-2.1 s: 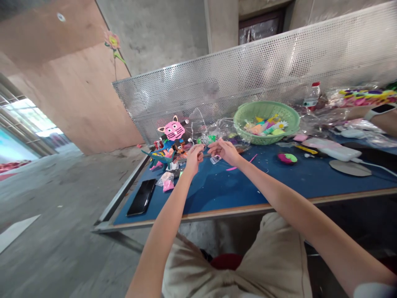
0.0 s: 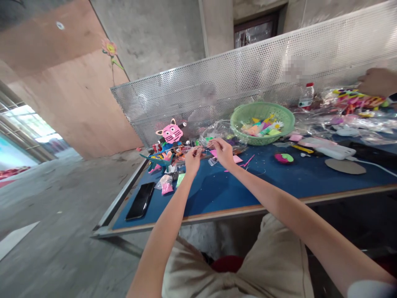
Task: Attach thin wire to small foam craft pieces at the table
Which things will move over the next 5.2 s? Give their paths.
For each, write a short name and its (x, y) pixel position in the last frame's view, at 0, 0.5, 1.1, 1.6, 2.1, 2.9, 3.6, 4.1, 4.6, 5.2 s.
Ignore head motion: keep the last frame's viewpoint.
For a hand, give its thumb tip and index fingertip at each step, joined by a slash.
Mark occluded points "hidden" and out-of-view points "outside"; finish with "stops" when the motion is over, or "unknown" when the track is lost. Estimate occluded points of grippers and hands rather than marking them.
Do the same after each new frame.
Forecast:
thin bent silver wire: (205, 147) (206, 148) (206, 150) (210, 153) (208, 152) (210, 151) (206, 154) (206, 152) (206, 152) (213, 151)
left hand: (203, 147)/(203, 147) (205, 149)/(206, 150) (206, 151)/(206, 158) (214, 159)/(211, 158) (209, 154)/(207, 161) (206, 154)/(208, 153) (206, 151)/(206, 151) (204, 149)/(206, 148) (201, 148)/(203, 147) (207, 154)/(208, 157)
right hand: (213, 141)/(209, 142) (209, 145)/(207, 146) (208, 147)/(206, 155) (214, 140)/(214, 149) (212, 141)/(210, 149) (213, 144)/(210, 152) (207, 153)/(203, 153) (207, 152)/(204, 154) (209, 149)/(206, 150) (221, 140)/(218, 141)

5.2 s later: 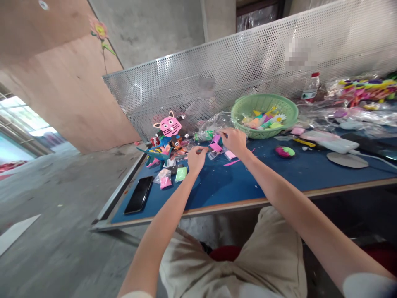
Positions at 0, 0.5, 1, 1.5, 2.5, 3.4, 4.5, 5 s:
thin bent silver wire: (212, 145) (207, 144) (207, 145) (201, 145) (200, 146) (199, 151) (205, 152) (207, 145)
left hand: (207, 148)/(208, 150) (197, 141)/(198, 148) (205, 145)/(205, 140) (195, 138)/(194, 135) (196, 139)/(192, 134) (196, 140)/(191, 135) (202, 143)/(204, 141) (171, 139)/(187, 150)
right hand: (221, 133)/(218, 134) (218, 135)/(216, 137) (216, 139)/(214, 141) (209, 143)/(210, 143) (207, 147)/(209, 153) (201, 163)/(200, 153) (211, 147)/(207, 149) (223, 124)/(219, 129)

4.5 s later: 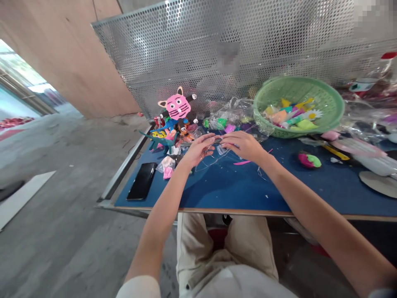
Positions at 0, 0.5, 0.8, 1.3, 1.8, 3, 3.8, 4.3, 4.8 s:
thin bent silver wire: (216, 149) (220, 142) (218, 149) (217, 152) (217, 152) (219, 157) stops
left hand: (215, 138)/(216, 135) (179, 128)/(196, 145) (167, 132)/(193, 123) (163, 128)/(179, 144) (192, 137)/(185, 112) (205, 147)/(215, 131) (205, 146)/(213, 131) (206, 146)/(214, 132) (205, 145)/(211, 130)
right hand: (224, 144)/(219, 145) (245, 120)/(238, 123) (234, 133)/(234, 132) (232, 140)/(231, 143) (229, 144)/(230, 143) (262, 123)/(231, 126) (264, 121)/(237, 119) (240, 136)/(241, 134) (239, 140)/(234, 124)

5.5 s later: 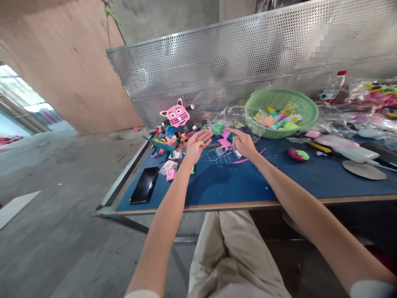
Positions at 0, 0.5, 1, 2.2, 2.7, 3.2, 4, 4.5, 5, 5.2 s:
thin bent silver wire: (218, 156) (218, 153) (216, 147) (217, 145) (216, 147) (216, 145) (221, 148) stops
left hand: (205, 145)/(207, 132) (209, 150)/(209, 149) (207, 140)/(209, 140) (207, 137)/(210, 136) (205, 136)/(208, 135) (205, 134)/(202, 129) (214, 142)/(216, 145) (198, 141)/(195, 122) (196, 138)/(194, 121) (196, 138)/(197, 122)
right hand: (237, 142)/(225, 130) (229, 143)/(226, 139) (225, 144)/(225, 140) (225, 139)/(225, 142) (223, 143)/(223, 144) (225, 141)/(227, 140) (225, 139)/(233, 149) (239, 132)/(235, 118) (241, 130)/(242, 129) (252, 120)/(242, 117)

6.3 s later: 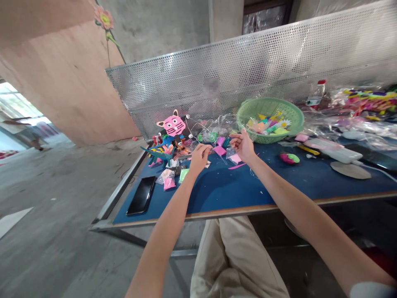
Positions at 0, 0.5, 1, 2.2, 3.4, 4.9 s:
thin bent silver wire: (206, 142) (212, 141) (214, 145) (213, 145) (217, 144) (213, 133)
left hand: (210, 147)/(213, 149) (214, 151)/(217, 154) (217, 153)/(217, 158) (209, 147)/(207, 148) (216, 152)/(214, 153) (206, 132)/(203, 124)
right hand: (244, 125)/(231, 136) (221, 143)/(220, 147) (219, 145)/(221, 148) (223, 139)/(218, 147) (220, 142)/(220, 148) (214, 136)/(216, 129)

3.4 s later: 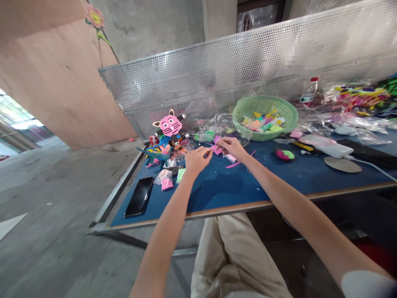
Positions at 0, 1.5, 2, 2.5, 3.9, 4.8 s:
thin bent silver wire: (213, 143) (209, 132) (205, 128) (203, 129) (207, 128) (201, 130)
left hand: (213, 151)/(211, 152) (202, 131)/(199, 123) (195, 131)/(186, 123) (192, 133)/(188, 123) (203, 135)/(200, 132) (202, 136)/(200, 132)
right hand: (216, 140)/(217, 147) (210, 136)/(212, 128) (213, 136)/(209, 135) (209, 142)/(205, 139) (214, 137)/(208, 135) (212, 140)/(205, 139)

